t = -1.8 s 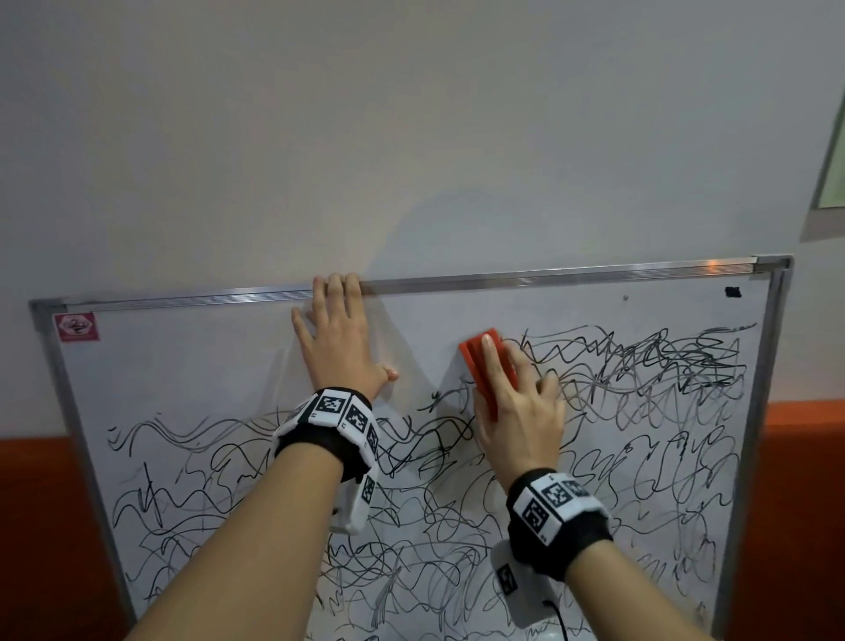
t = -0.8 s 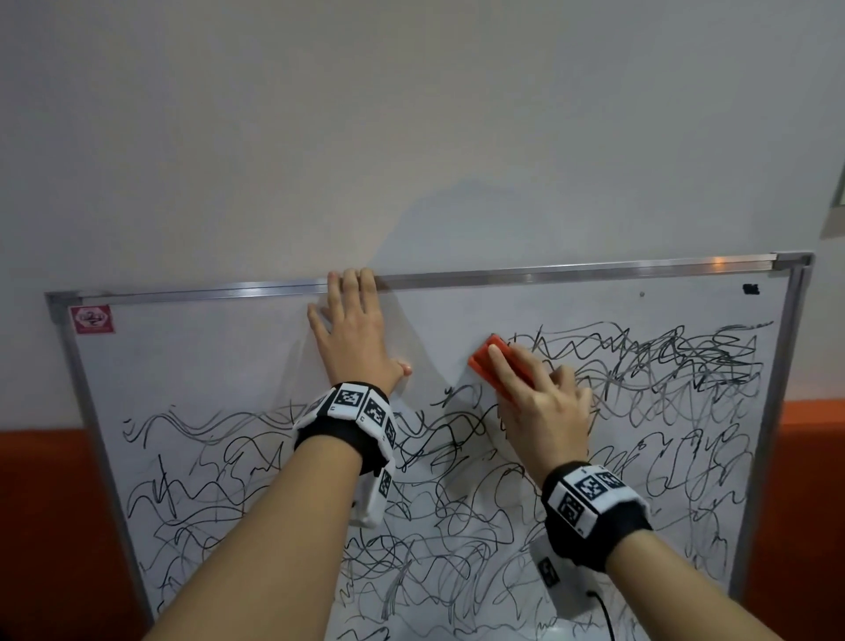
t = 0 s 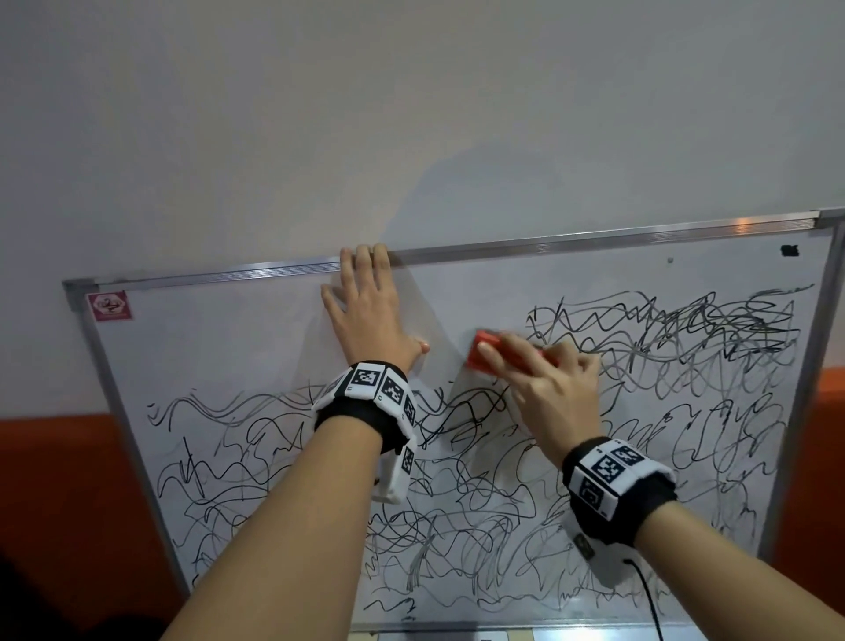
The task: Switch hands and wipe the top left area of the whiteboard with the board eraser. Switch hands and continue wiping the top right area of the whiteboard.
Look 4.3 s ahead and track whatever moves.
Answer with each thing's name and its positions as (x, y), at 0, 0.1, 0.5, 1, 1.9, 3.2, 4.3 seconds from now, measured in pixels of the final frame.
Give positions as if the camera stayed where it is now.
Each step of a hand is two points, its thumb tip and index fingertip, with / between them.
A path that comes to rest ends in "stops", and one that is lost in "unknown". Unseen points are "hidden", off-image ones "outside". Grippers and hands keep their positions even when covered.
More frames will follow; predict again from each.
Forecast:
red board eraser: (510, 358) (498, 361) (492, 383) (520, 332) (466, 336) (477, 336) (484, 321)
left hand: (426, 341)/(375, 247) (426, 340)/(373, 246) (426, 342)/(372, 245) (483, 356)/(490, 276) (499, 343)/(456, 339) (512, 323)/(459, 333) (520, 322)/(467, 316)
right hand: (515, 381)/(486, 343) (506, 382)/(473, 344) (501, 412)/(464, 373) (508, 361)/(499, 317) (587, 261)/(600, 229) stops

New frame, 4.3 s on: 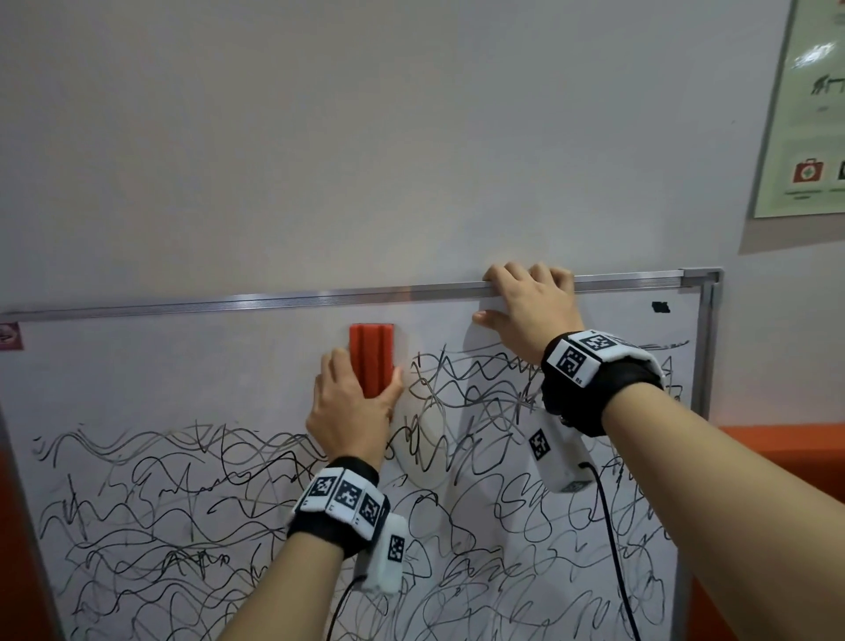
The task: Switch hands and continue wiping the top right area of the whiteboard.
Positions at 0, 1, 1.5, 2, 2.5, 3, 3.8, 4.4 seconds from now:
red board eraser: (371, 366) (410, 373) (402, 354) (416, 359) (413, 407) (412, 389) (417, 390) (387, 396)
left hand: (406, 368)/(356, 360) (397, 401)/(413, 345) (404, 385)/(397, 325) (421, 388)/(410, 327) (429, 431)/(403, 377) (426, 416)/(403, 360) (430, 417)/(407, 360) (399, 420)/(376, 365)

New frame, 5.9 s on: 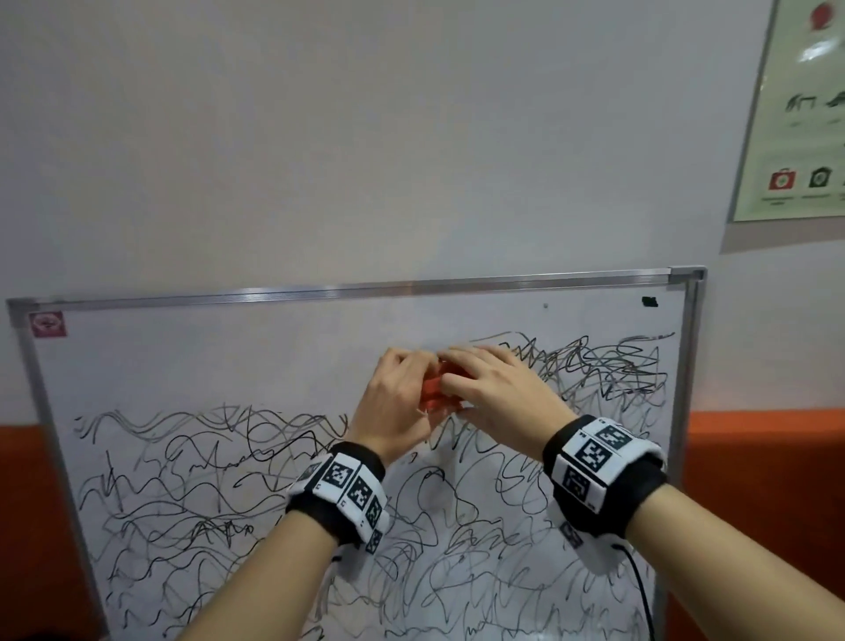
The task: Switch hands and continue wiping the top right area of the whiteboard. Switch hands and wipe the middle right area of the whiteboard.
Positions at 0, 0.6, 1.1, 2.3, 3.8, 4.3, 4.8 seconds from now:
red board eraser: (442, 386) (520, 360) (494, 360) (540, 364) (477, 376) (493, 386) (507, 389)
left hand: (451, 404)/(434, 372) (410, 368)/(390, 275) (404, 362)/(384, 274) stops
right hand: (468, 417)/(452, 389) (527, 401)/(499, 353) (496, 396)/(474, 349) (539, 399)/(515, 362) (481, 400)/(449, 379) (494, 404)/(465, 392) (512, 422)/(480, 396)

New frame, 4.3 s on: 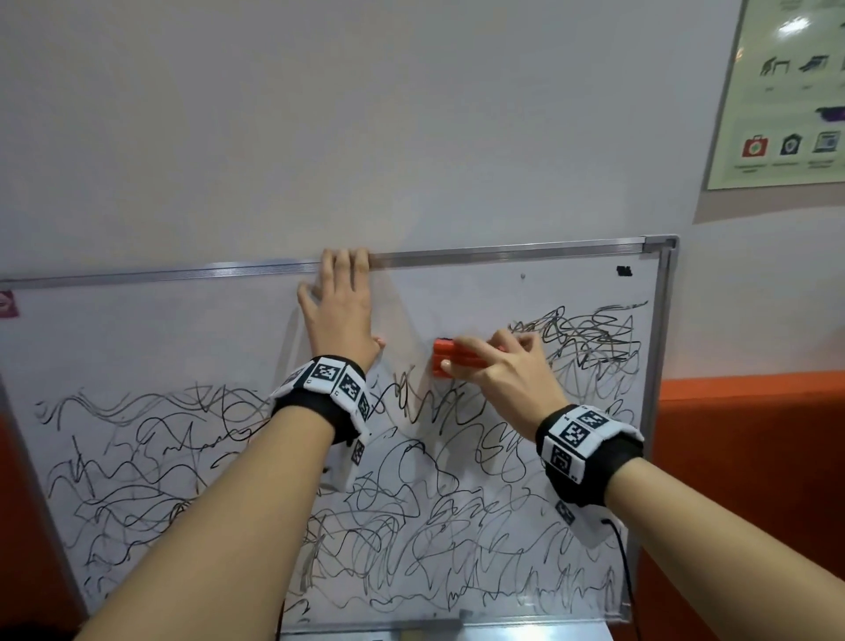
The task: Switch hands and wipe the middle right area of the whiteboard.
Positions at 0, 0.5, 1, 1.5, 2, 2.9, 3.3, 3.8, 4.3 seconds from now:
red board eraser: (471, 358) (486, 361) (485, 356) (540, 332) (556, 341) (582, 331) (570, 338) (583, 316) (605, 316)
left hand: (379, 340)/(356, 250) (379, 339)/(355, 250) (379, 341)/(354, 251) (382, 342)/(356, 251) (417, 342)/(356, 250) (408, 332)/(412, 245) stops
right hand: (473, 376)/(443, 365) (491, 394)/(459, 369) (487, 388)/(459, 367) (542, 360)/(520, 328) (555, 369)/(536, 334) (577, 362)/(565, 321) (567, 365)/(553, 327) (586, 344)/(564, 311) (608, 329)/(586, 312)

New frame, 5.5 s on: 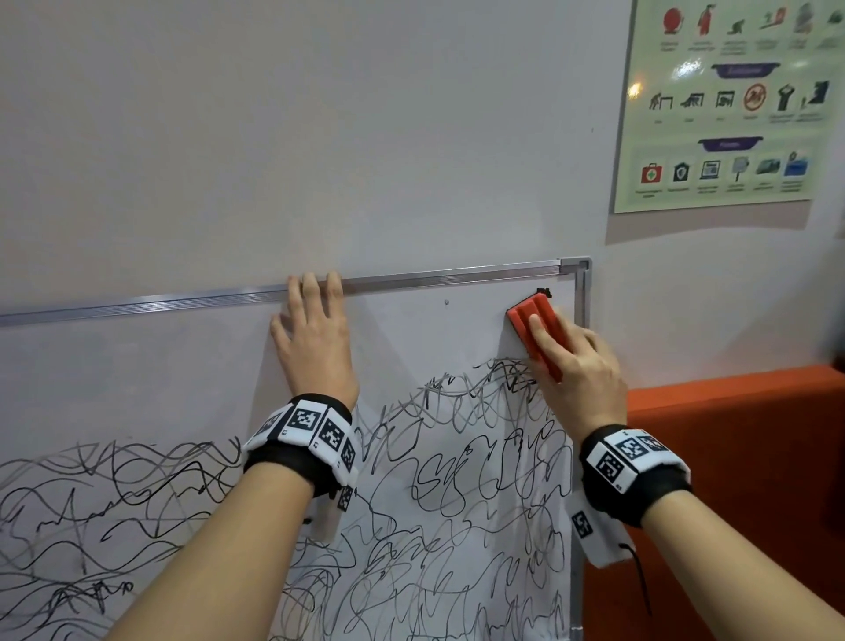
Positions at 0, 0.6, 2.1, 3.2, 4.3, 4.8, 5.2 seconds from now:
red board eraser: (543, 336) (566, 339) (515, 335) (562, 349) (482, 359) (558, 313) (563, 354)
right hand: (533, 364)/(533, 316) (546, 363)/(562, 318) (502, 365)/(510, 316) (540, 369)/(562, 323) (490, 386)/(476, 347) (545, 340)/(558, 285) (543, 374)/(567, 327)

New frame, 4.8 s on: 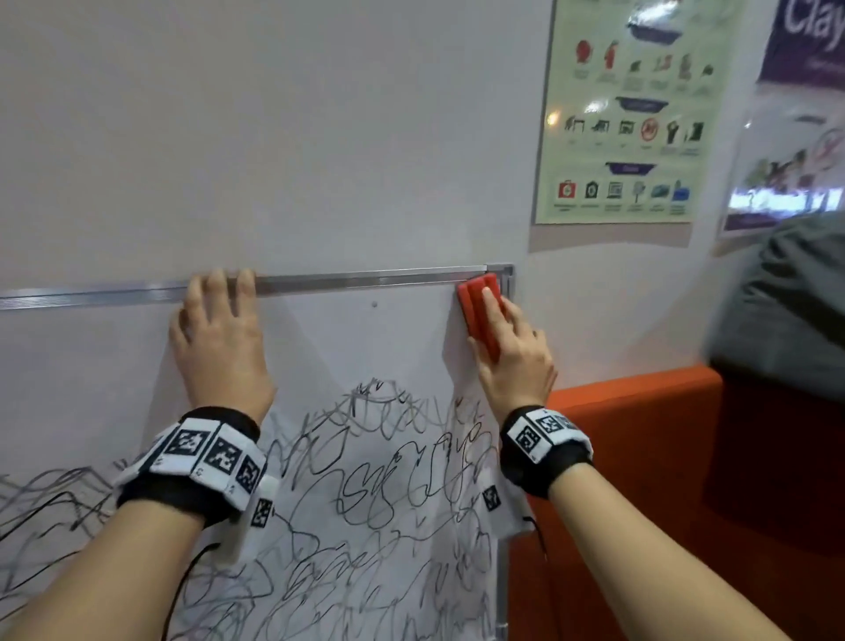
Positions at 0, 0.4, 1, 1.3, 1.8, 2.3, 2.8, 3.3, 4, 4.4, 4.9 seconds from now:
red board eraser: (485, 317) (489, 358) (397, 385) (410, 381) (445, 390) (405, 382) (377, 404) (371, 404) (378, 383) (453, 338) (337, 346)
left hand: (242, 378)/(241, 282) (243, 367)/(240, 274) (239, 377)/(240, 278) (240, 380)/(241, 276) (239, 378)/(243, 276) (236, 378)/(240, 276) (237, 377)/(241, 274) (238, 378)/(241, 276) (239, 380)/(242, 274) (231, 379)/(241, 276) (261, 391)/(245, 269)
right hand: (473, 343)/(484, 290) (471, 378)/(493, 331) (408, 398)/(373, 376) (420, 394)/(390, 370) (452, 408)/(425, 383) (418, 399)/(381, 372) (389, 415)/(351, 394) (380, 418)/(347, 395) (392, 406)/(364, 371) (440, 358)/(476, 301) (324, 383)/(349, 315)

